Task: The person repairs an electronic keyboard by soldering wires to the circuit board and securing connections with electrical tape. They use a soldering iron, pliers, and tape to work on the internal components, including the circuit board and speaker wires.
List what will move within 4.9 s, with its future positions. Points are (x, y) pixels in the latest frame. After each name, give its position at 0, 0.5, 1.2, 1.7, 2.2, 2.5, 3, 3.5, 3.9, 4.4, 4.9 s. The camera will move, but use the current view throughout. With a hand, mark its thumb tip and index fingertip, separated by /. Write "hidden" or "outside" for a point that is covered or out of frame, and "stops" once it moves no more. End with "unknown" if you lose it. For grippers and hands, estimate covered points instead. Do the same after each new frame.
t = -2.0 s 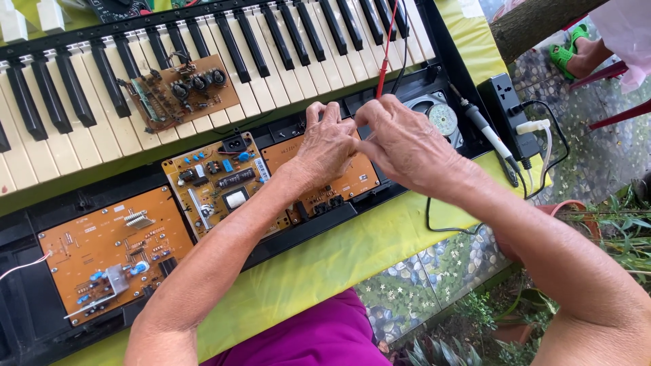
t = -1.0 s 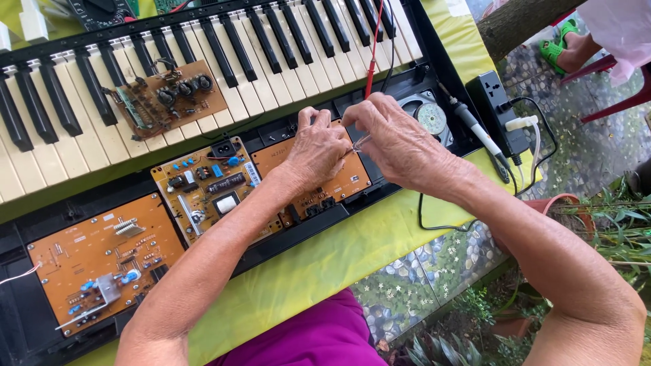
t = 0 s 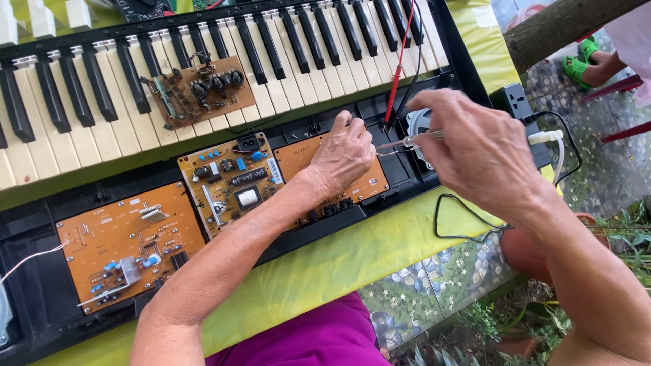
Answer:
clear-handled tester screwdriver: (417, 139) (436, 133) (349, 165) (329, 168) (326, 171) (325, 167) hidden hidden hidden hidden hidden
left hand: (362, 150)/(358, 149) (313, 127)/(310, 115) (324, 175)/(325, 173) (320, 176)/(312, 175) (318, 177)/(311, 178) (323, 177)/(315, 177) (324, 174)/(317, 176) (324, 178)/(312, 176) (328, 182)/(308, 177) (330, 182)/(313, 177) (321, 181)/(304, 176)
right hand: (419, 139)/(414, 104) (439, 130)/(443, 94) (349, 166)/(343, 149) (331, 168)/(324, 153) (329, 171)/(322, 156) (324, 171)/(320, 153) (325, 157)/(327, 153) (323, 155)/(315, 151) (312, 157)/(313, 148) (312, 160)/(303, 143) (312, 158)/(303, 143)

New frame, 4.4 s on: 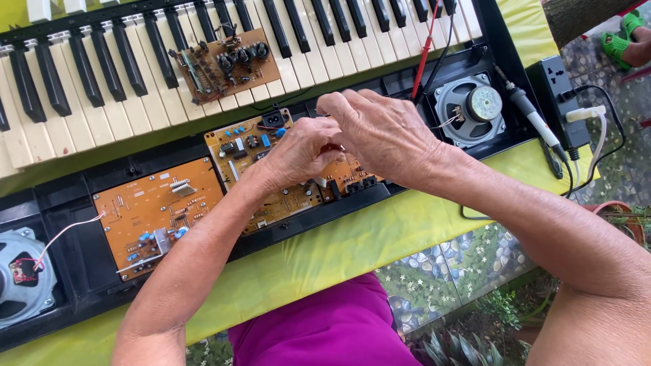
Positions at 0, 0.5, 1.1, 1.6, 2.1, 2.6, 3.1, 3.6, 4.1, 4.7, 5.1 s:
clear-handled tester screwdriver: hidden hidden hidden (385, 105) (414, 149) (482, 211) (487, 185) (456, 169) (471, 160) (484, 177) (448, 173)
left hand: (357, 157)/(340, 153) (348, 157)/(331, 152) (334, 159)/(327, 153) (314, 110)/(319, 107) (322, 128)/(327, 121) (323, 188)/(321, 174) (331, 195)/(329, 180) (335, 194)/(333, 180) (357, 145)/(360, 107) (351, 146)/(362, 112) (335, 125)/(348, 103)
right hand: (341, 132)/(334, 114) (341, 131)/(332, 115) (345, 140)/(340, 126) (393, 102)/(392, 87) (403, 159)/(420, 131) (510, 211)/(519, 202) (515, 184)/(518, 183) (480, 171)/(484, 169) (461, 153)/(461, 146) (466, 153)/(470, 152) (404, 151)/(418, 145)

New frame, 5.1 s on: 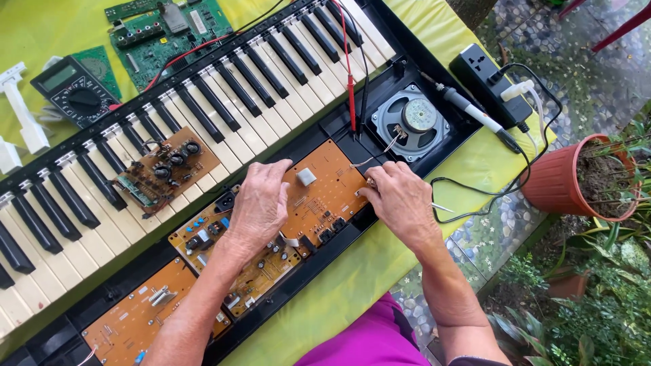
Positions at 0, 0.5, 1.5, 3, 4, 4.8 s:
clear-handled tester screwdriver: (407, 196) (404, 187) (342, 180) (304, 262) (309, 248) hidden
left hand: (288, 185)/(293, 161) (287, 196)/(292, 176) (272, 220)/(268, 191) (306, 261)/(292, 268) (310, 258)/(312, 247) (303, 261)/(294, 269)
right hand: (360, 188)/(371, 178) (361, 192)/(370, 176) (302, 189)/(306, 166) (290, 281)/(291, 264) (293, 268)/(294, 247) (286, 276)/(305, 263)

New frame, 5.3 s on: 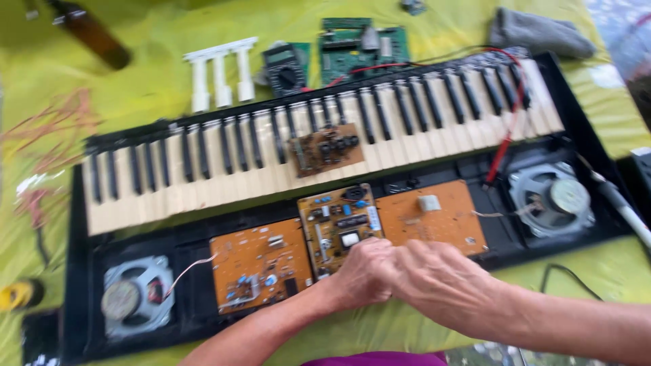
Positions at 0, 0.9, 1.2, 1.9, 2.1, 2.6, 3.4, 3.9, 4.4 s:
left hand: (401, 272)/(392, 273) (402, 266)/(397, 270) (407, 267)/(398, 265) (395, 258)/(386, 262) (395, 256)/(389, 264) (397, 223)/(391, 227) (441, 264)/(444, 256) (473, 258)/(458, 259) (469, 255)/(457, 254)
right hand: (406, 277)/(396, 280) (422, 268)/(402, 269) (413, 269)/(412, 263) (434, 260)/(420, 267) (436, 261)/(423, 267) (463, 249)/(467, 231) (456, 253)/(465, 248) (469, 259)/(481, 249) (469, 256)/(482, 246)

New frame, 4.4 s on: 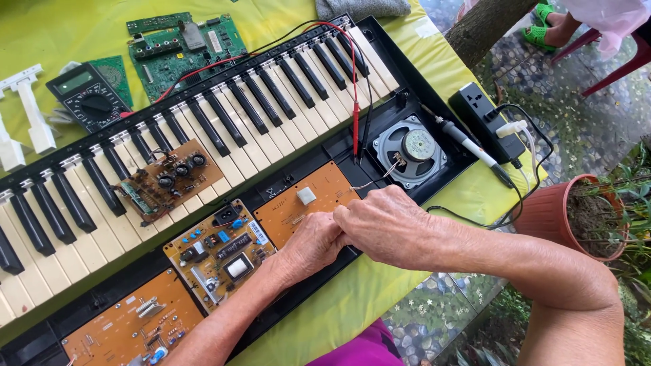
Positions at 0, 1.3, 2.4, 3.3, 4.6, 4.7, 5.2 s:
clear-handled tester screwdriver: hidden hidden hidden hidden (363, 227) (365, 228) (404, 225)
right hand: (350, 238)/(358, 224) (349, 235)/(358, 225) (355, 233)/(358, 220) (354, 228)/(351, 214) (369, 231)/(365, 216) (371, 233)/(370, 216) (402, 229)/(407, 208)

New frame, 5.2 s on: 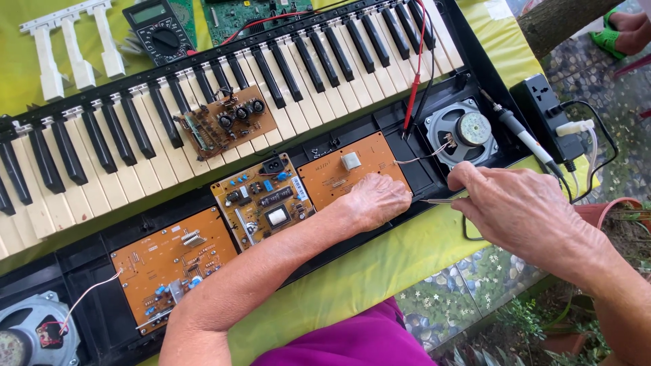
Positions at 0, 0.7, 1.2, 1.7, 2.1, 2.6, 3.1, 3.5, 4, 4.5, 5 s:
clear-handled tester screwdriver: (456, 201) (454, 200) (452, 200) (451, 202) (450, 197) (446, 188) (457, 177) (449, 188) (447, 188) (438, 187) (434, 189)
left hand: (387, 199)/(390, 204) (391, 200)/(390, 204) (393, 202)/(392, 207) (391, 202)/(393, 207) (391, 189)/(388, 194) (315, 132)/(322, 138) (412, 182)/(427, 168) (433, 196)/(431, 192) (433, 194)/(429, 191) stops
right hand: (454, 204)/(462, 185) (457, 201)/(468, 187) (454, 202)/(465, 190) (457, 201)/(464, 193) (452, 200)/(463, 191) (452, 196)/(448, 186) (447, 179)/(450, 171) (442, 191)/(448, 188) stops

